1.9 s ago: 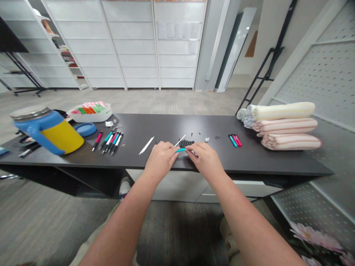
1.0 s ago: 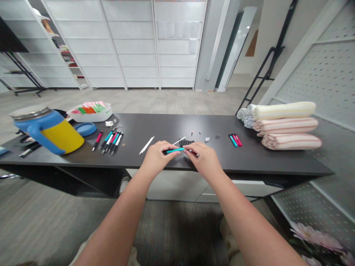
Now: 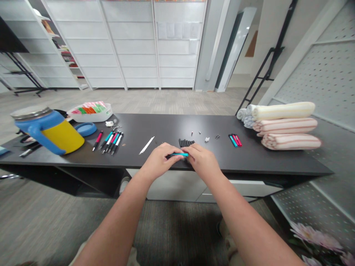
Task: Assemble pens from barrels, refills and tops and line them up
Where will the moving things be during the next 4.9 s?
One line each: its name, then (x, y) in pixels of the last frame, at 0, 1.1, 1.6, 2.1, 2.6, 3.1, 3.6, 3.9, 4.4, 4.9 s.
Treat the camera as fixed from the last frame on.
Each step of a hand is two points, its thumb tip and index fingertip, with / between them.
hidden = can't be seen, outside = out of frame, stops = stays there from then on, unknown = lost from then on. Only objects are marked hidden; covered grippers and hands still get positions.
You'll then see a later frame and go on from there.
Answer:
teal pen barrel: (180, 154) (175, 147) (176, 148) (176, 148) (177, 150) (147, 135) (158, 141) (152, 143) (154, 139) (167, 144)
white ink refill: hidden (191, 144) (191, 147) (191, 148) (191, 148) (142, 121) (165, 137) (160, 138) (161, 137) (172, 138)
left hand: (181, 157)/(184, 156) (177, 150)/(179, 149) (178, 151)/(180, 149) (178, 151)/(180, 150) (179, 152)/(180, 151) (151, 134)/(151, 133) (166, 146)/(162, 144) (158, 144)/(154, 144) (156, 141)/(152, 145) (177, 144)/(174, 147)

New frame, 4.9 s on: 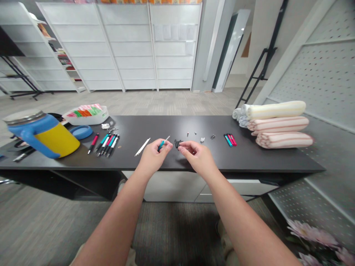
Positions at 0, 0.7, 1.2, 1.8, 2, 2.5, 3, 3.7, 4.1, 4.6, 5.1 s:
teal pen barrel: (161, 146) (171, 148) (170, 149) (170, 149) (169, 149) (157, 145) (154, 148) (155, 148) (155, 148) (154, 148) (158, 145)
white ink refill: (167, 139) (179, 144) (179, 144) (179, 144) (178, 145) (159, 131) (152, 129) (154, 129) (154, 129) (153, 129) (160, 131)
black pen front tube: (176, 143) (176, 143) (176, 143) (176, 143) (176, 143) (176, 143) (176, 143) (170, 152) (167, 150) (164, 150) (171, 149)
left hand: (171, 145)/(170, 148) (173, 147)/(173, 152) (174, 148)/(174, 152) (174, 148)/(173, 153) (174, 148)/(173, 153) (158, 137)/(162, 143) (153, 136)/(159, 141) (155, 135)/(161, 142) (154, 135)/(160, 141) (154, 134)/(160, 141) (159, 137)/(165, 144)
right hand: (180, 149)/(179, 147) (189, 140)/(186, 140) (190, 140)/(187, 140) (189, 140)/(187, 140) (184, 143)/(183, 143) (178, 150)/(177, 144) (177, 151)/(172, 147) (177, 154)/(166, 155) (178, 152)/(167, 150) (168, 153)/(162, 154) (173, 151)/(170, 149)

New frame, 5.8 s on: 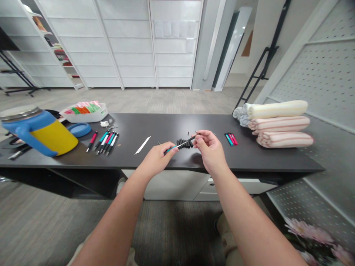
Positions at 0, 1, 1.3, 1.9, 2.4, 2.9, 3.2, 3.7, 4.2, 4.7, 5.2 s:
black pen front tube: (191, 139) (180, 149) (177, 151) (179, 153) (180, 151) (180, 152) (180, 151) (180, 152) (181, 152) (175, 143) (174, 142)
left hand: (177, 149)/(176, 154) (175, 151)/(178, 153) (173, 154)/(176, 154) (173, 155)/(177, 153) (174, 155)/(177, 152) (172, 153)/(176, 151) (173, 154)/(176, 151) (173, 154)/(175, 150) (173, 154)/(175, 153) (170, 148)/(174, 143) (170, 149)/(172, 144)
right hand: (196, 136)/(197, 134) (183, 149)/(183, 147) (181, 153)/(181, 153) (179, 156)/(178, 156) (180, 155)/(178, 155) (180, 154)/(179, 155) (179, 154)/(179, 155) (180, 154)/(180, 155) (180, 154)/(180, 156) (193, 146)/(192, 136) (194, 146)/(194, 143)

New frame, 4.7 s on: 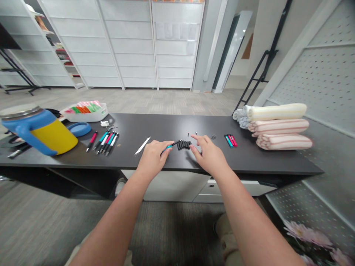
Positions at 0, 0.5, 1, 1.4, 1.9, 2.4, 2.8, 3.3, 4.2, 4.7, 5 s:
black rubber grip sleeve: (190, 143) (192, 143) (194, 141) (189, 140) (186, 144) (181, 148) (179, 151) (180, 147) (180, 151) stops
left hand: (170, 149)/(174, 144) (170, 149)/(172, 145) (170, 149)/(173, 145) (171, 150)/(174, 145) (171, 150)/(175, 146) (171, 151)/(176, 148) (173, 154)/(176, 151) (172, 150)/(174, 148) (173, 154)/(174, 153) stops
right hand: (193, 147)/(192, 137) (194, 147)/(194, 144) (195, 145)/(197, 145) (191, 144)/(186, 138) (189, 147)/(184, 144) (185, 150)/(181, 148) (183, 153)/(180, 150) (188, 147)/(192, 144) (186, 153)/(190, 148) stops

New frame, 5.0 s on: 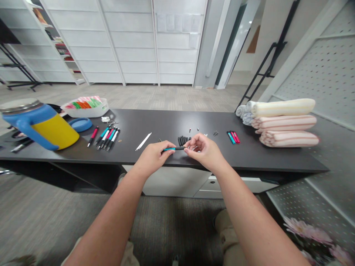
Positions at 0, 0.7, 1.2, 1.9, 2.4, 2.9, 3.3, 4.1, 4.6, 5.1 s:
teal pen barrel: (170, 149) (170, 150) (170, 149) (172, 150) (160, 144) (164, 146) (164, 146) (167, 147) stops
black rubber grip sleeve: (180, 149) (179, 149) (180, 147) (180, 149) (168, 140) (172, 143) (172, 143) (174, 146) stops
left hand: (174, 151)/(175, 150) (174, 152)/(177, 150) (175, 151)/(176, 147) (174, 151)/(177, 149) (165, 145)/(164, 145) (167, 147)/(165, 148) (168, 147)/(165, 149) (170, 149)/(170, 148) stops
right hand: (185, 150)/(193, 146) (184, 152)/(193, 147) (183, 151)/(183, 147) (182, 152)/(182, 148) (222, 137)/(221, 131) (218, 138)/(216, 135) (216, 138)/(216, 136) (182, 146)/(182, 144) (181, 149)/(179, 148) (180, 150)/(179, 152)

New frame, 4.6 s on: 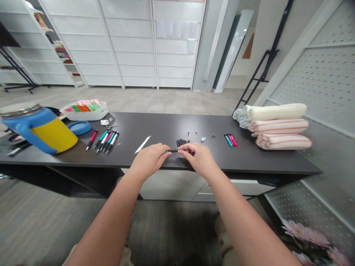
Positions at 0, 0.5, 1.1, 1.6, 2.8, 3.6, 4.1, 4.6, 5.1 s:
teal pen barrel: (166, 151) (166, 152) (167, 152) (167, 152) (167, 145) (165, 143) (167, 141) stops
black rubber grip sleeve: (173, 151) (173, 152) (173, 152) (173, 152) (154, 134) stops
small silver pen top: (196, 132) (196, 132) (196, 132) (196, 132) (195, 133) (189, 130) (180, 148) stops
left hand: (169, 154)/(169, 153) (169, 154)/(169, 152) (169, 154)/(170, 152) (170, 154)/(170, 152) (161, 135)/(159, 135) (158, 133)/(156, 134) (159, 134)/(156, 135) (161, 135)/(157, 135) (163, 135)/(158, 135)
right hand: (180, 152)/(178, 151) (179, 153)/(178, 155) (179, 154)/(178, 154) (179, 151)/(181, 158) (196, 133)/(199, 131) (191, 132)/(189, 130) (180, 150)/(182, 149) (181, 149)/(182, 148) (181, 148)/(181, 151)

